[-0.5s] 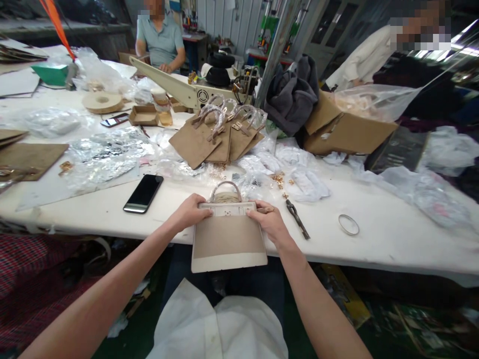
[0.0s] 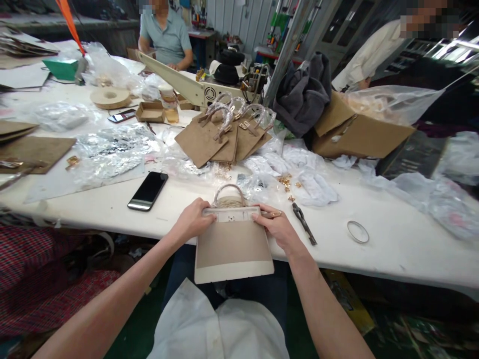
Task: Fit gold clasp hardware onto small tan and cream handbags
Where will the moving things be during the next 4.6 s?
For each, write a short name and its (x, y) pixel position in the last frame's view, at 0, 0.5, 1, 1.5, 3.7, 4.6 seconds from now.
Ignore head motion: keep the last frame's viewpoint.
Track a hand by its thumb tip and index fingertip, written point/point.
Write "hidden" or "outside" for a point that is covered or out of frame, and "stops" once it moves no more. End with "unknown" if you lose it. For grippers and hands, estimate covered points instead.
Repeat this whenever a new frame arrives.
left hand: (213, 214)/(211, 213) (214, 215)/(212, 208) (216, 216)/(221, 209) (217, 215)/(221, 210) (222, 212)/(221, 206) (225, 213)/(212, 209)
right hand: (253, 216)/(252, 207) (253, 215)/(252, 207) (255, 213)/(253, 204) (277, 197)/(275, 196) (241, 231)/(239, 232) (239, 233)/(236, 235)

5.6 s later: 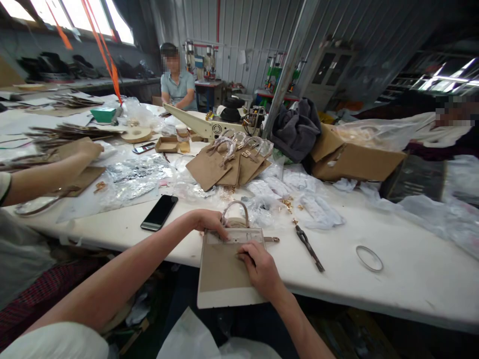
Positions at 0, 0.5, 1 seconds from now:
right hand: (244, 254)/(240, 257) (242, 254)/(238, 256) (242, 239)/(233, 242)

